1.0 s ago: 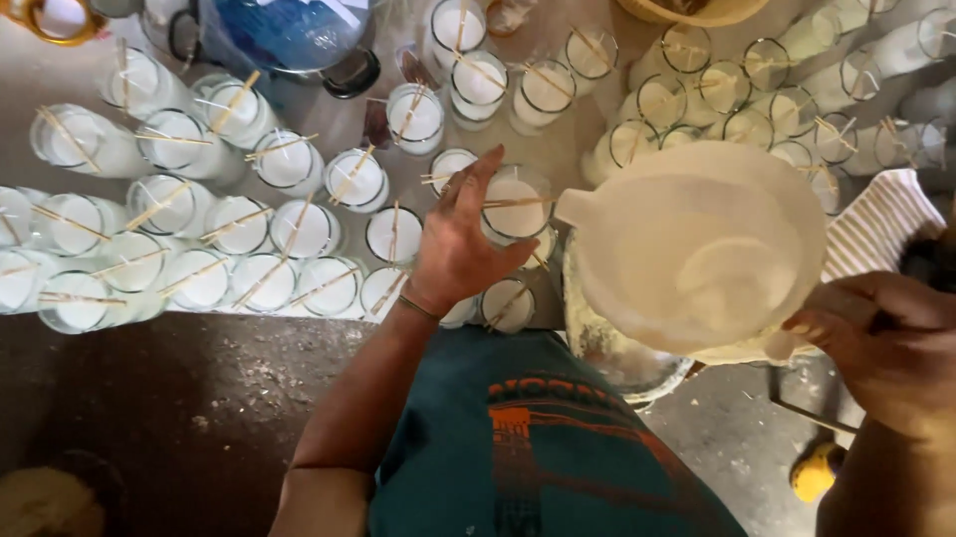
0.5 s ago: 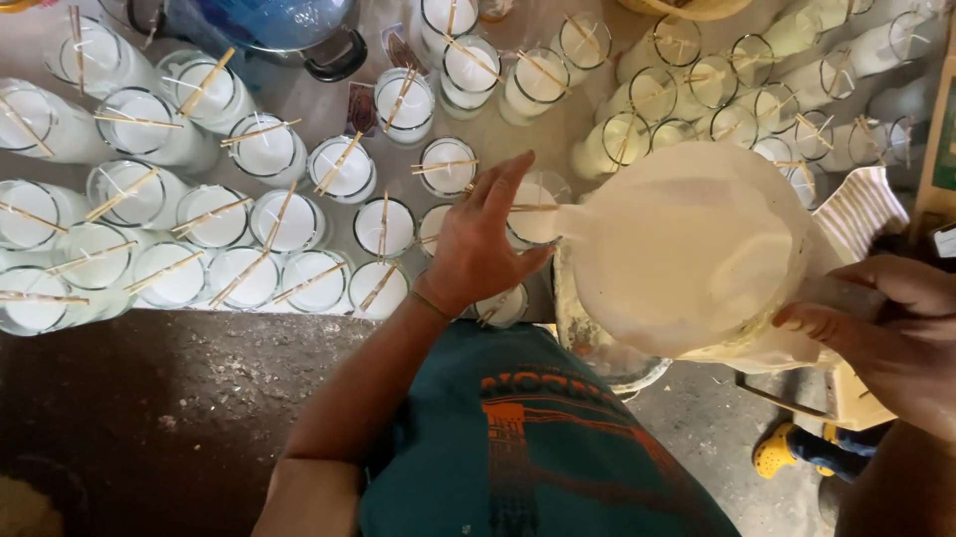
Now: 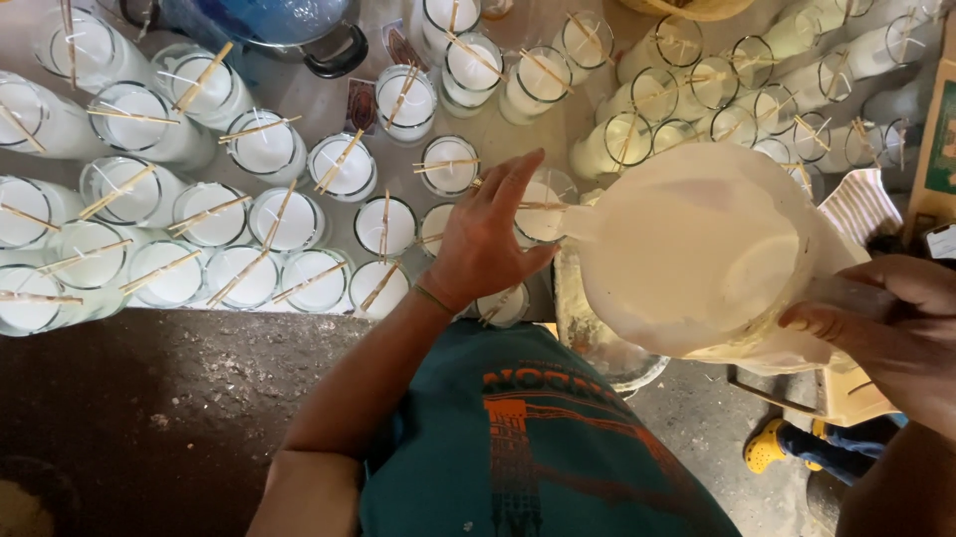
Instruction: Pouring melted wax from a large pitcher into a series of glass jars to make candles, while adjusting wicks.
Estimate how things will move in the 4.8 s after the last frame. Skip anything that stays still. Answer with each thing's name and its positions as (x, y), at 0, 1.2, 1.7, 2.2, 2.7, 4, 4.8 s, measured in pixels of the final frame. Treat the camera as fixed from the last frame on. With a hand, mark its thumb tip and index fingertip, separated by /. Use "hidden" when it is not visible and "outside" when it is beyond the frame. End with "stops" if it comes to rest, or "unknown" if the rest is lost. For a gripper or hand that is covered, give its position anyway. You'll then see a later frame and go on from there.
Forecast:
large translucent plastic pitcher: (698, 251) (699, 248) (707, 244) (704, 260) (703, 279) (702, 273) (720, 271)
glass candle jar with wick stick: (541, 207) (548, 204) (551, 186) (561, 123) (527, 161) (518, 166) (518, 166)
glass candle jar with wick stick: (471, 69) (471, 69) (471, 69) (471, 69) (471, 69) (487, 54) (549, 227)
left hand: (556, 245)/(540, 156) (562, 243)/(544, 153) (565, 225)/(546, 133) (562, 162)/(563, 68) (517, 192)/(542, 126) (501, 103)/outside (564, 270)/(560, 174)
right hand: (786, 316)/(832, 296) (784, 307)/(823, 292) (796, 304)/(823, 292) (796, 317)/(768, 354) (788, 328)/(766, 371) (785, 331)/(759, 359) (826, 345)/(875, 318)

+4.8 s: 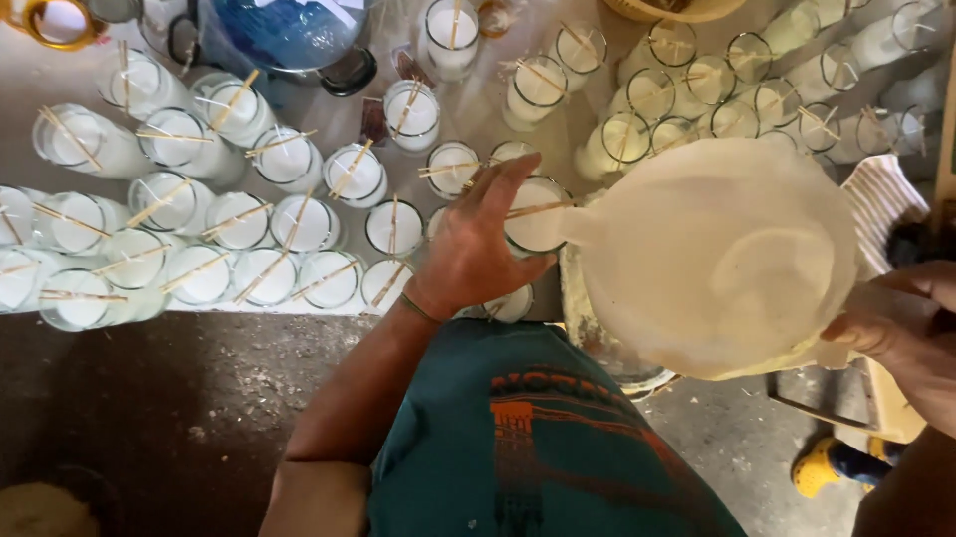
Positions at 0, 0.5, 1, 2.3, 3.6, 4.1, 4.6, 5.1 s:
large translucent plastic pitcher: (714, 257) (724, 269) (726, 267) (726, 267) (710, 285) (707, 297) (704, 296) (693, 285)
glass candle jar with wick stick: (535, 215) (563, 231) (572, 228) (527, 194) (306, 96) stops
left hand: (550, 255)/(536, 161) (570, 271)/(570, 182) (576, 270)/(579, 181) (538, 233)/(518, 141) (324, 119)/(279, 59) (336, 120)/(287, 64) (482, 61)/outside (476, 75)/(470, 56)
right hand: (824, 324)/(874, 294) (822, 327)/(879, 295) (821, 336)/(877, 295) (833, 323)/(832, 355) (803, 325)/(786, 357) (795, 325)/(773, 365) (769, 331)/(785, 346) (776, 323)/(757, 354)

